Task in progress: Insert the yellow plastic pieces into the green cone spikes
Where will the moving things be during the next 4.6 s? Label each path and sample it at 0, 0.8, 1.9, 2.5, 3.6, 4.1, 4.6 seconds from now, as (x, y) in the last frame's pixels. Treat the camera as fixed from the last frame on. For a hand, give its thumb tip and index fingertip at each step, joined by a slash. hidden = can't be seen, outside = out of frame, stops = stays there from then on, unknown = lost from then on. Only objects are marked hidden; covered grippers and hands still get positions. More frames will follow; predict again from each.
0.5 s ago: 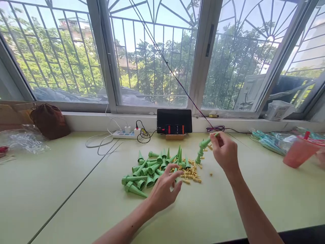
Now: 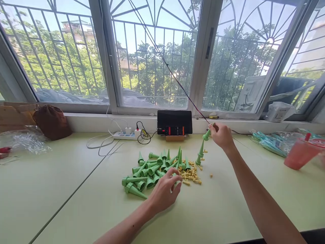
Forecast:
green cone spike: (207, 135) (203, 144) (205, 141) stops
left hand: (180, 184)/(183, 185) (180, 185)/(183, 188) (180, 185)/(183, 186) (177, 182)/(179, 181) (177, 178)/(174, 175) (179, 177)/(177, 166) (179, 176)/(177, 168)
right hand: (209, 126)/(210, 130) (202, 134)/(206, 140) unknown

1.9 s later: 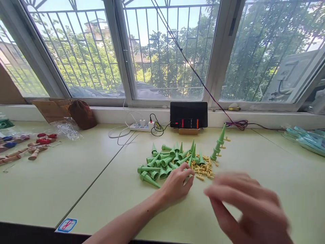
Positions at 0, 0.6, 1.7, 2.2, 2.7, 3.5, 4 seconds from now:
green cone spike: (190, 161) (190, 164) (188, 161) (189, 160) (189, 159) (199, 145) (190, 154)
left hand: (192, 178)/(196, 180) (189, 174)/(191, 173) (189, 170)/(186, 168) (191, 170)/(190, 159) (192, 169)/(189, 161) (203, 156)/(199, 148) (196, 165)/(189, 157)

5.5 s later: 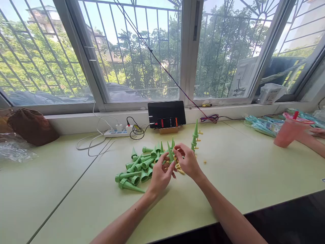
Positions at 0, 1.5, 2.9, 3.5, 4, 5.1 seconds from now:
left hand: (175, 162)/(172, 153) (170, 156)/(167, 149) (173, 159)/(168, 151) (173, 161)/(169, 152) (174, 162)/(170, 154) (175, 163)/(170, 154)
right hand: (175, 150)/(173, 151) (173, 154)/(169, 154) (172, 154)/(170, 158) stops

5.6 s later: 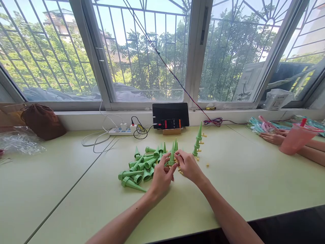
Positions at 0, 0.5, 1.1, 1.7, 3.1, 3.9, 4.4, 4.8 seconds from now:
green cone spike: (172, 155) (171, 155) (166, 151) (167, 153) stops
yellow plastic valve piece: (177, 161) (176, 161) (171, 156) (172, 157) stops
left hand: (177, 164)/(173, 155) (178, 163)/(173, 154) (172, 158)/(166, 150) (171, 158)/(168, 151) stops
right hand: (176, 155)/(175, 160) (176, 155)/(175, 161) (175, 156)/(172, 155) (176, 155)/(173, 158) (177, 153)/(181, 162) (175, 156)/(176, 162) stops

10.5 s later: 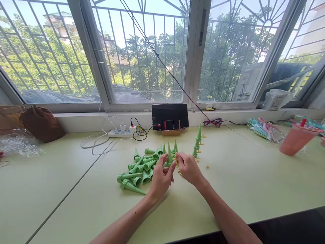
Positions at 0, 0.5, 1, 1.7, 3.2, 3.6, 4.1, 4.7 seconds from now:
right hand: (177, 154)/(180, 164) (177, 153)/(180, 163) (175, 156)/(177, 162) (176, 156)/(176, 160) (175, 162)/(175, 165) stops

